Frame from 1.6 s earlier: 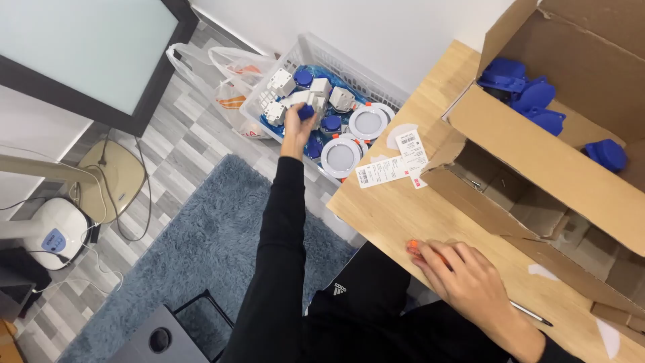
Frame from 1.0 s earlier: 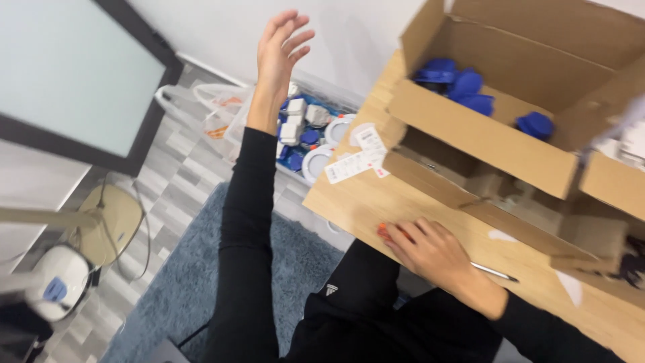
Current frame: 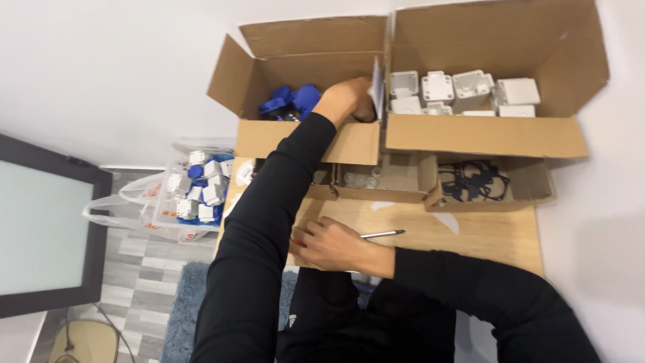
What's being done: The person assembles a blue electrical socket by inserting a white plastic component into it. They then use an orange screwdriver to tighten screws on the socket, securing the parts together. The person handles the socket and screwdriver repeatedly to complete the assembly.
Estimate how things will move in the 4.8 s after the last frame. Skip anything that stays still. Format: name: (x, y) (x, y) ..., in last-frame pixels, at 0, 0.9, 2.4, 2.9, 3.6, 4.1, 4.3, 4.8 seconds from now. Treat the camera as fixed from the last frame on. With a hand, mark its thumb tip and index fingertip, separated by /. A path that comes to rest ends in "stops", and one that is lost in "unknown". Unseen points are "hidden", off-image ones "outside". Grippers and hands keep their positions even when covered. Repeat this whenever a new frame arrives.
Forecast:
blue socket with black core: (340, 128) (264, 192) (367, 254) stops
black rubber gasket: hidden hidden (465, 181) (496, 191) (386, 256) (367, 261) (367, 255) (368, 250)
left hand: (374, 122)/(375, 102) (269, 208)/(274, 179) (374, 272)/(370, 269) (367, 275)/(357, 267) (360, 269)/(357, 271) (359, 258)/(363, 263) (358, 254)/(361, 256) (360, 254)/(363, 256)
right hand: (297, 255)/(297, 245) (418, 187)/(415, 194) (472, 179)/(475, 180) (515, 195)/(522, 201) (399, 261)/(402, 259) (387, 273)/(383, 265) (382, 264)/(381, 258) (379, 257)/(379, 256)

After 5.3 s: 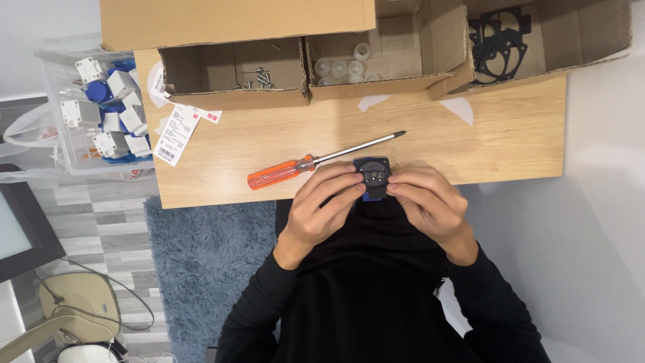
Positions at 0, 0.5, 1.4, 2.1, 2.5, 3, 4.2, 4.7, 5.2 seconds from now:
blue socket with black core: (373, 176) (373, 177) (375, 178) (374, 182) (373, 181) (374, 181) (371, 182) (367, 185) (351, 215)
black rubber gasket: (373, 177) (373, 175) (375, 178) (375, 182) (374, 182) (374, 182) (371, 186) (366, 189) (349, 216)
left hand: (364, 184)/(370, 186) (362, 184)/(371, 185) (359, 189)/(367, 189) (371, 203)/(375, 179) (375, 200)/(369, 155) (376, 198)/(367, 153) (374, 207)/(361, 155) (367, 212)/(360, 168) (358, 234)/(342, 194)
right hand: (388, 181)/(386, 182) (384, 175)/(382, 174) (388, 182)/(381, 186) (389, 186)/(385, 193) (385, 185)/(384, 192) (384, 185)/(383, 190) (388, 195)/(392, 195) outside outside

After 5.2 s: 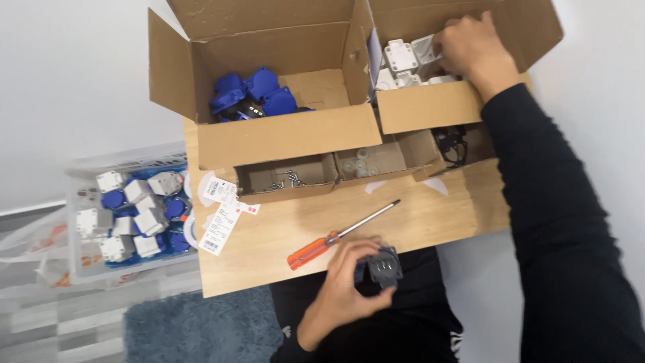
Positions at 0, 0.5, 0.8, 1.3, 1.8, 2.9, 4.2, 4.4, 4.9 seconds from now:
blue socket with black core: (383, 268) (384, 293) (368, 280) (369, 260) (405, 238) (402, 233) (402, 238) stops
black rubber gasket: (384, 268) (384, 294) (367, 281) (373, 259) hidden hidden hidden hidden hidden
white plastic socket housing: hidden hidden (442, 212) (401, 234) (402, 229) (401, 229) (399, 239) stops
left hand: (393, 283)/(377, 250) (388, 317)/(368, 279) (363, 302)/(359, 263) (378, 277)/(353, 237) (410, 256)/(399, 225) (411, 244)/(410, 220) (405, 246)/(406, 229) (414, 252)/(408, 229) (421, 258)/(409, 228)

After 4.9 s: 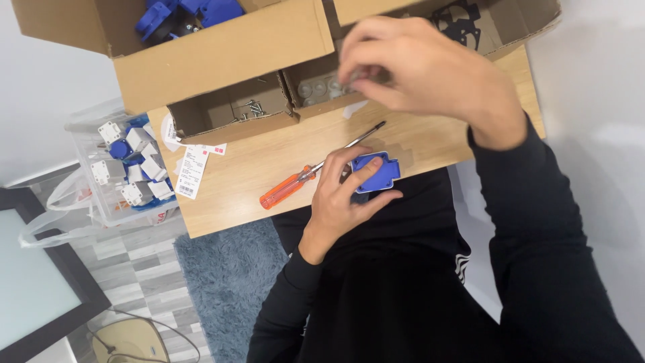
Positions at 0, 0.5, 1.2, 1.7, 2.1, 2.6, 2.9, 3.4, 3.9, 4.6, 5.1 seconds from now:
blue socket with black core: (376, 172) (377, 172) (359, 189) (355, 196) (361, 198) (368, 208) (366, 221) (357, 239) (300, 264) (342, 224) (347, 172)
white plastic socket housing: (374, 174) (375, 174) (359, 183) (356, 185) (361, 186) (369, 194) (364, 199) (352, 211) (306, 237) (346, 214) (347, 173)
small translucent white cap: (359, 76) (454, 123) (401, 172) (388, 177) (391, 181) (397, 192) (389, 192) (369, 205) (309, 264) (363, 235) hidden
orange-handled screwdriver: (319, 165) (319, 165) (319, 165) (319, 165) (319, 165) (319, 165) (319, 165) (319, 165) (320, 165) (434, 154) (451, 122)
left hand: (401, 193)/(380, 159) (385, 186)/(381, 158) (373, 200)/(365, 170) (364, 201)/(362, 181) (369, 201)/(370, 186) (377, 205)/(380, 193) (367, 214)/(376, 214) (347, 248)/(359, 252) (308, 287)/(282, 287) (351, 255)/(333, 241) (351, 193)/(336, 167)
right hand: (352, 84)/(347, 84) (449, 133)/(457, 120) (401, 181)/(402, 163) (391, 182)/(388, 169) (389, 184)/(388, 174) (395, 198)/(395, 187) (391, 197)/(387, 186) (373, 208)/(367, 202) (296, 202)/(281, 185) (427, 176)/(492, 158) (538, 135)/(523, 115)

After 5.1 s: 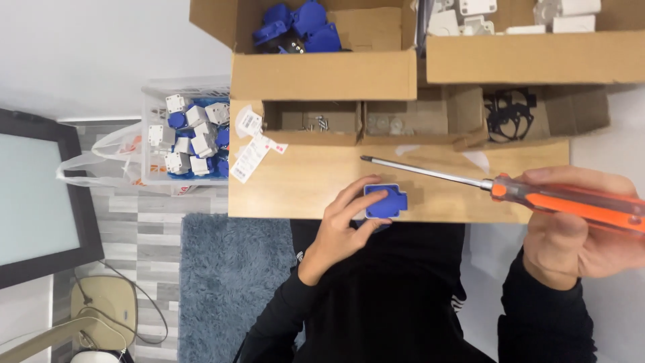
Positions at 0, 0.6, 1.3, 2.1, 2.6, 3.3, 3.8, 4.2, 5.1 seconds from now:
blue socket with black core: (384, 201) (404, 187) (399, 190) (399, 190) (399, 190) (399, 190) (399, 190) (400, 189) (401, 200)
white plastic socket housing: (381, 202) (399, 194) (393, 192) (393, 192) (393, 192) (393, 192) (393, 192) (393, 201) (389, 207)
orange-handled screwdriver: (494, 186) (394, 131) (438, 150) (532, 216) (528, 234) (515, 233) (508, 239) (510, 212) (465, 198)
small metal screw: hidden hidden (327, 101) (393, 169) (396, 216) (391, 218) (410, 242) (425, 200) (428, 189)
left hand: (389, 219)/(385, 193) (388, 184)/(391, 163) (401, 305)/(426, 307) (410, 310)/(429, 309) (389, 226)/(395, 203) (389, 220)/(392, 215) (411, 247)/(409, 238) (410, 209)/(418, 178) (414, 215)/(416, 182)
right hand: (573, 216)/(562, 197) (402, 136)/(407, 110) (472, 160)/(513, 145) (623, 248)/(598, 214) (622, 241)/(568, 234) (598, 237)/(556, 225) (556, 226)/(532, 202) (580, 206)/(547, 175) (492, 208)/(491, 181)

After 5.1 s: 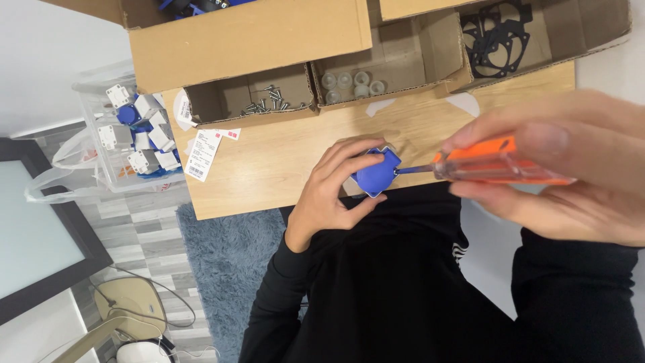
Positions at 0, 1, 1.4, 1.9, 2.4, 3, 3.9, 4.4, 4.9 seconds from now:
orange-handled screwdriver: (443, 166) (443, 166) (442, 167) (440, 168) (437, 180) (433, 171) (437, 185) (444, 182) (442, 187)
right hand: (472, 187)/(469, 150) (483, 193)/(464, 145) (469, 154)/(493, 126) (479, 160)/(474, 126) (419, 202)/(469, 161) (456, 179)/(447, 176) (492, 174)/(433, 170) (422, 186)/(458, 165) (493, 204)/(466, 178)

